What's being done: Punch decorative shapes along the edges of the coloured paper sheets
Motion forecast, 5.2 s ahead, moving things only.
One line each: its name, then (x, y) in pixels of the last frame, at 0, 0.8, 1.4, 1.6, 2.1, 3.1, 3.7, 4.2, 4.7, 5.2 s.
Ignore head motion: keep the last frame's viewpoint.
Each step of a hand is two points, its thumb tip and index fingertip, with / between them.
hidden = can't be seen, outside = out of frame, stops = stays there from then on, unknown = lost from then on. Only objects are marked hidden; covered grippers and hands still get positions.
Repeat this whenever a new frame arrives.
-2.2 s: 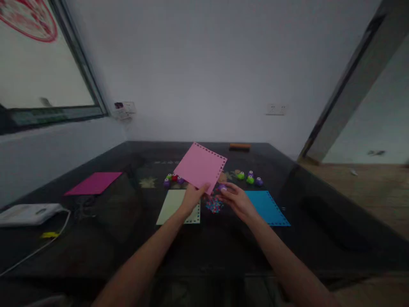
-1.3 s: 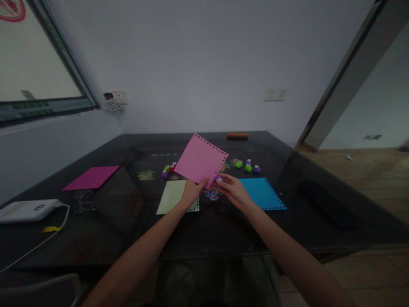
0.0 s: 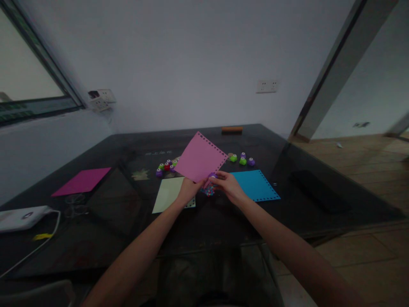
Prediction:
light pink paper sheet: (201, 158) (201, 159) (201, 159) (201, 159) (201, 159) (202, 159) (202, 159) (200, 159) (198, 157) (192, 155)
left hand: (206, 178)/(205, 174) (206, 179)/(206, 175) (206, 179)/(206, 174) (206, 179)/(206, 174) (206, 180)/(206, 173) (207, 180)/(207, 171) (207, 179)/(207, 171) (205, 178)/(205, 173) (203, 177)/(204, 174) (199, 173)/(197, 168)
right hand: (209, 179)/(211, 175) (209, 180)/(211, 175) (209, 180)/(211, 175) (209, 180)/(211, 175) (208, 180)/(210, 175) (209, 181)/(211, 175) (209, 180)/(211, 174) (209, 180)/(209, 174) (209, 179)/(209, 173) (216, 169)/(213, 175)

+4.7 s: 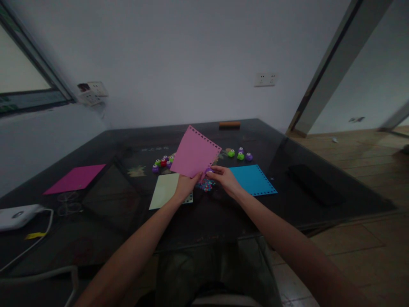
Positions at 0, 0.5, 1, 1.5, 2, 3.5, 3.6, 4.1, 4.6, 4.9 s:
light pink paper sheet: (195, 153) (189, 150) (191, 151) (189, 150) (187, 150) (194, 155) (195, 155) (199, 153) (208, 157) (213, 159)
purple craft punch: (209, 171) (212, 171) (211, 172) (211, 171) (214, 170) (232, 158) stops
left hand: (201, 172)/(201, 170) (196, 169)/(194, 163) (197, 169)/(195, 165) (196, 169)/(194, 166) (196, 169)/(196, 171) (199, 172)/(198, 169) (199, 172)/(197, 169) (201, 172)/(200, 175) (206, 176)/(205, 174) (202, 172)/(203, 173)
right hand: (206, 174)/(206, 169) (214, 164)/(210, 170) (213, 166)/(209, 172) (211, 168)/(209, 170) (209, 177)/(209, 165) (232, 159)/(232, 155) (233, 159)/(232, 154) (233, 156)/(233, 154) (228, 155)/(226, 154) (227, 161)/(229, 161)

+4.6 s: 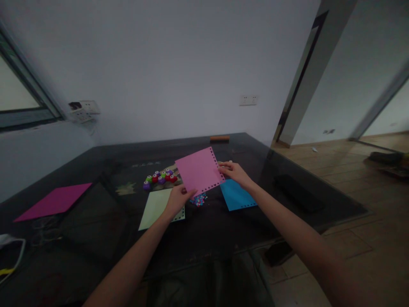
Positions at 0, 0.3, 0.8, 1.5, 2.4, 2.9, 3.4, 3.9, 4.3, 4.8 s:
light pink paper sheet: (199, 171) (205, 174) (207, 175) (214, 174) (243, 187) (242, 190) stops
left hand: (198, 190)/(197, 188) (194, 187)/(195, 188) (193, 186)/(193, 189) (199, 186)/(191, 169) (225, 199)/(230, 195) (225, 203)/(231, 198) (226, 207)/(231, 199) (226, 207)/(232, 200) (226, 207)/(231, 196) (193, 184)/(199, 180)
right hand: (218, 169)/(217, 168) (218, 174)/(219, 175) (219, 174)/(221, 175) (226, 172)/(227, 171) (253, 186)/(255, 181) (252, 188)/(253, 182) (252, 187)/(252, 182) (252, 187)/(252, 181) (255, 186)/(256, 183) (252, 183)/(252, 181)

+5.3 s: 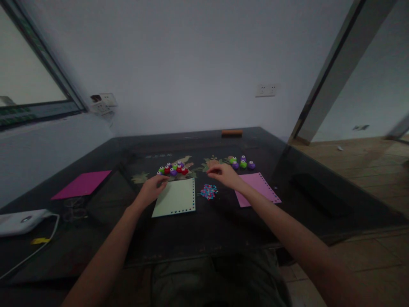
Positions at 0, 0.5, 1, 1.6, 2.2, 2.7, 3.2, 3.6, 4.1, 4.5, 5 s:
pale green paper sheet: (176, 197) (176, 197) (175, 197) (175, 197) (176, 194) (177, 190) (195, 172) (215, 166) stops
left hand: (167, 182)/(170, 179) (173, 192)/(172, 181) (174, 193)/(173, 182) (174, 193)/(173, 182) (174, 192)/(172, 179) (171, 181)/(165, 168) (183, 178)/(184, 183) (203, 176)/(205, 181) (203, 182)/(202, 187) stops
right hand: (210, 175)/(207, 174) (188, 189)/(191, 180) (188, 189)/(191, 181) (189, 188)/(190, 180) (190, 184)/(193, 183) (191, 179)/(193, 181) (209, 162)/(209, 164) (222, 171)/(223, 174) (223, 173)/(223, 177) (220, 177)/(221, 178) (220, 178)/(220, 180)

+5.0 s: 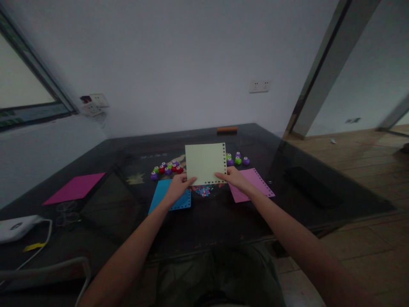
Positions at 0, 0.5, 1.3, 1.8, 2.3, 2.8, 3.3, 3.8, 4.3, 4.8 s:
purple craft punch: (154, 177) (154, 177) (154, 177) (154, 177) (154, 177) (154, 177) (154, 177) (153, 176) (151, 175) (157, 168)
left hand: (197, 178)/(197, 184) (198, 179)/(198, 182) (199, 179)/(199, 182) (199, 179)/(199, 181) (199, 180)/(200, 182) (195, 176)/(196, 179) (148, 165)/(151, 164) (159, 175)/(153, 174) (157, 176)/(153, 175) (165, 169)/(162, 163)

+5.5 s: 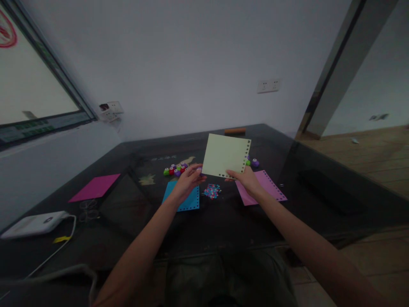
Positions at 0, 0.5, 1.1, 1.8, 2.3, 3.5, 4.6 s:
purple craft punch: (199, 172) (203, 177) (212, 182) (211, 181) stops
left hand: (202, 172)/(203, 167) (205, 177)/(203, 173) (215, 183)/(213, 178) (214, 182)/(212, 179) (211, 179)/(209, 178) stops
right hand: (226, 172)/(227, 167) (228, 172)/(228, 165) (224, 174)/(225, 168) (223, 175)/(224, 167) (220, 177)/(221, 170) stops

